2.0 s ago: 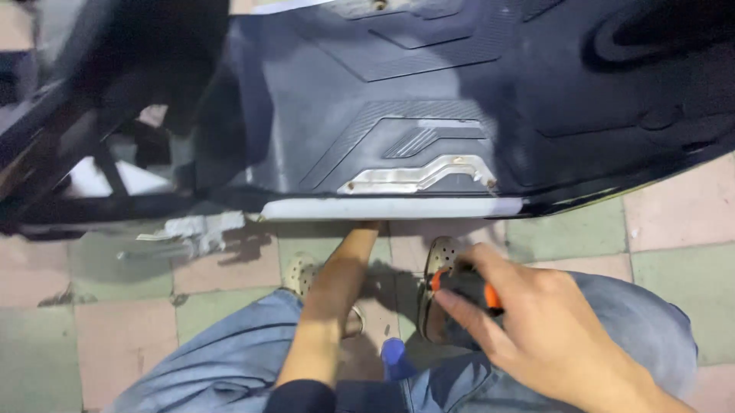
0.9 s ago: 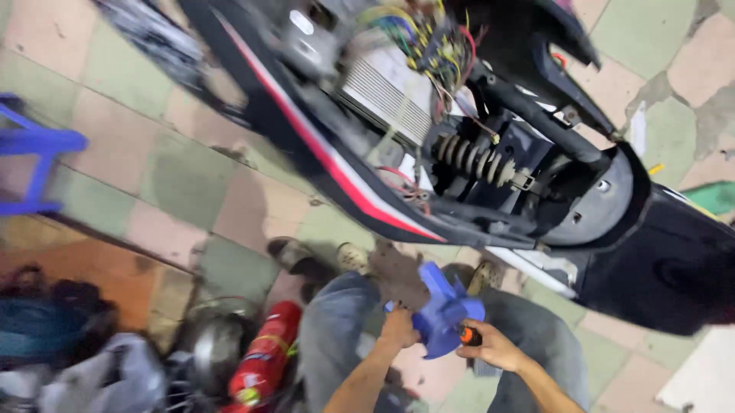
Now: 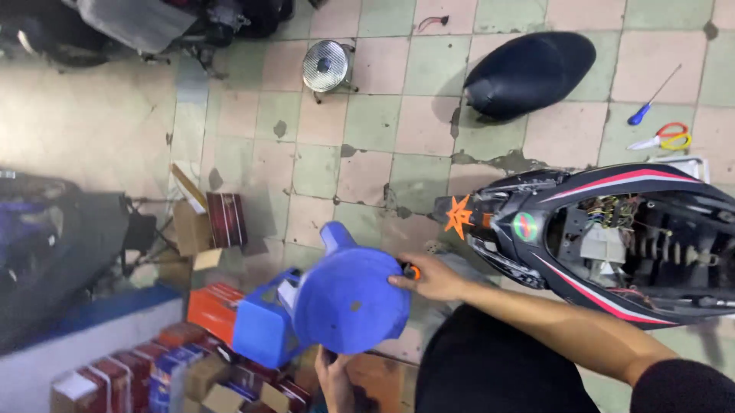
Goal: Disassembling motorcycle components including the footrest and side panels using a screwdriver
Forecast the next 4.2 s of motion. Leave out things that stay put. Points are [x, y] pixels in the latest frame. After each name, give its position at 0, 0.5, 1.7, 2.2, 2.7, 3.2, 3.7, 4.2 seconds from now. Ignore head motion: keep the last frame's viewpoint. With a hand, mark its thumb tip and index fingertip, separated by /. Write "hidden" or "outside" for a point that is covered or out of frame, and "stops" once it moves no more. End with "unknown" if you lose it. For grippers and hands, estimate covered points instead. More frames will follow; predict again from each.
orange and black screwdriver: [410, 272] [361, 108] outside outside outside outside outside outside
round blue plastic stool: [350, 298] [303, 92] outside outside outside outside outside hidden
left hand: [352, 353]/[341, 337] [282, 144]/[273, 122] outside outside outside outside outside/[730, 126] [700, 124]/[687, 138]
right hand: [389, 283]/[387, 270] [334, 103]/[337, 105] outside outside outside outside outside outside

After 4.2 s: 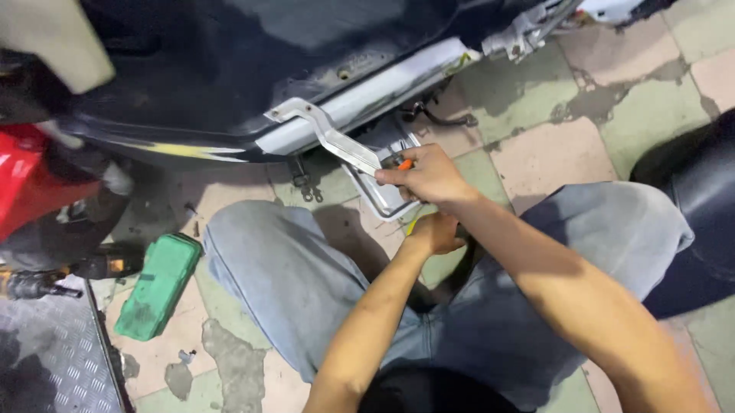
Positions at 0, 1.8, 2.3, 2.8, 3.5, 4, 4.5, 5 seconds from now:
orange and black screwdriver: [400, 164] [492, 95] [506, 74] [487, 27] [479, 42] [466, 37] outside [398, 1]
silver footrest trim plate: [333, 138] [340, 74] [340, 74] [340, 74] [340, 74] [340, 74] [315, 70] [308, 75]
left hand: [465, 244]/[455, 227] [371, 172]/[369, 164] [387, 138]/[377, 141] [445, 147]/[444, 141] [405, 98]/[401, 92] [414, 76]/[405, 69] [384, 43]/[384, 11] [379, 49]/[375, 23]
right hand: [378, 175]/[387, 176] [483, 74]/[498, 101] [482, 76]/[497, 82] [472, 15]/[483, 24] [461, 40]/[466, 34] [448, 31]/[460, 33] [399, 12]/outside [392, 16]/outside

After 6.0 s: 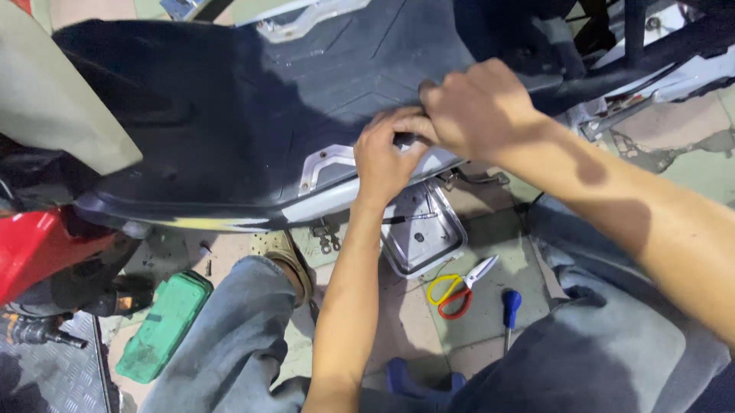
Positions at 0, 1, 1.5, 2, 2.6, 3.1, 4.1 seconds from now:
right hand: [399, 126]/[428, 88] [440, 115]/[422, 104] [418, 120]/[466, 115] [442, 117]/[445, 108] [431, 120]/[441, 97] [429, 114]/[445, 112] [441, 116]/[442, 117]

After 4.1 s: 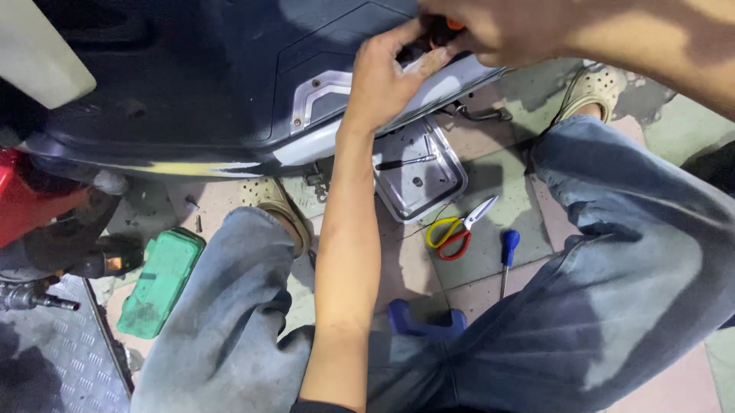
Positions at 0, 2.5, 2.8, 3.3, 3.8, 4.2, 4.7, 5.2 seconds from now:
orange and black screwdriver: [446, 28] hidden hidden hidden hidden [656, 76] [702, 51] [679, 88]
silver footrest trim plate: [330, 84] [331, 81] [340, 83] [355, 87] stops
left hand: [449, 56]/[440, 26] [442, 49]/[425, 54] unknown

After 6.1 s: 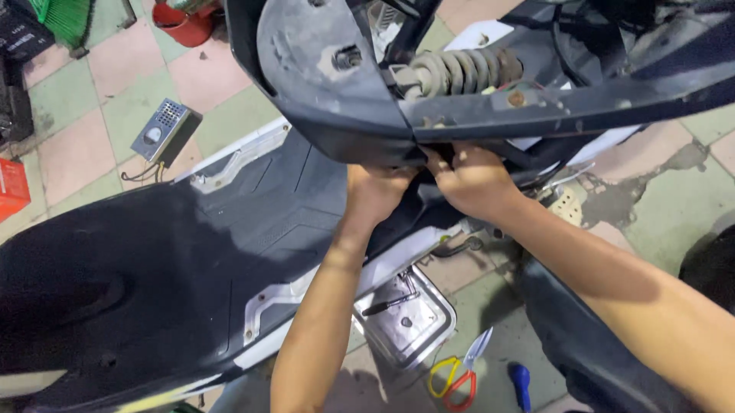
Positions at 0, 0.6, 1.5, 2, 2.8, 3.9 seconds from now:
orange and black screwdriver: [479, 192] [461, 144] [462, 146] [453, 139] [435, 128] [435, 126]
left hand: [411, 154]/[410, 152] [420, 186]/[415, 175] [440, 148]/[410, 123] [419, 150]/[408, 130] [438, 146]/[427, 129] [435, 149]/[423, 124]
right hand: [423, 153]/[443, 146] [447, 159]/[455, 149] [450, 149]/[453, 149] [428, 157]/[438, 136] [435, 150]/[438, 128] [433, 131]/[429, 114]

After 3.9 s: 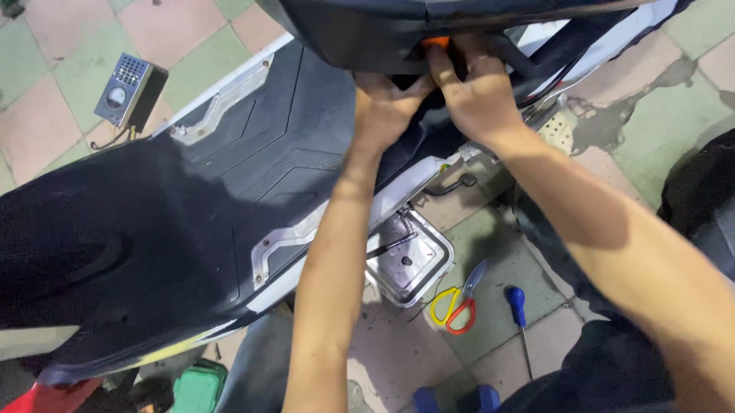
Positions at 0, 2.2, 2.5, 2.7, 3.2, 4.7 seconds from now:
orange and black screwdriver: [435, 46] [369, 72] [371, 60] [400, 68] [393, 61] hidden
left hand: [436, 74]/[422, 45] [387, 64]/[381, 81] [392, 63]/[381, 64] [412, 51]/[417, 74] [423, 64]/[392, 79] [431, 96]/[428, 70]
right hand: [433, 52]/[428, 33] [492, 120]/[485, 112] [498, 114]/[493, 106] [495, 118]/[490, 107] [498, 131]/[491, 105] unknown

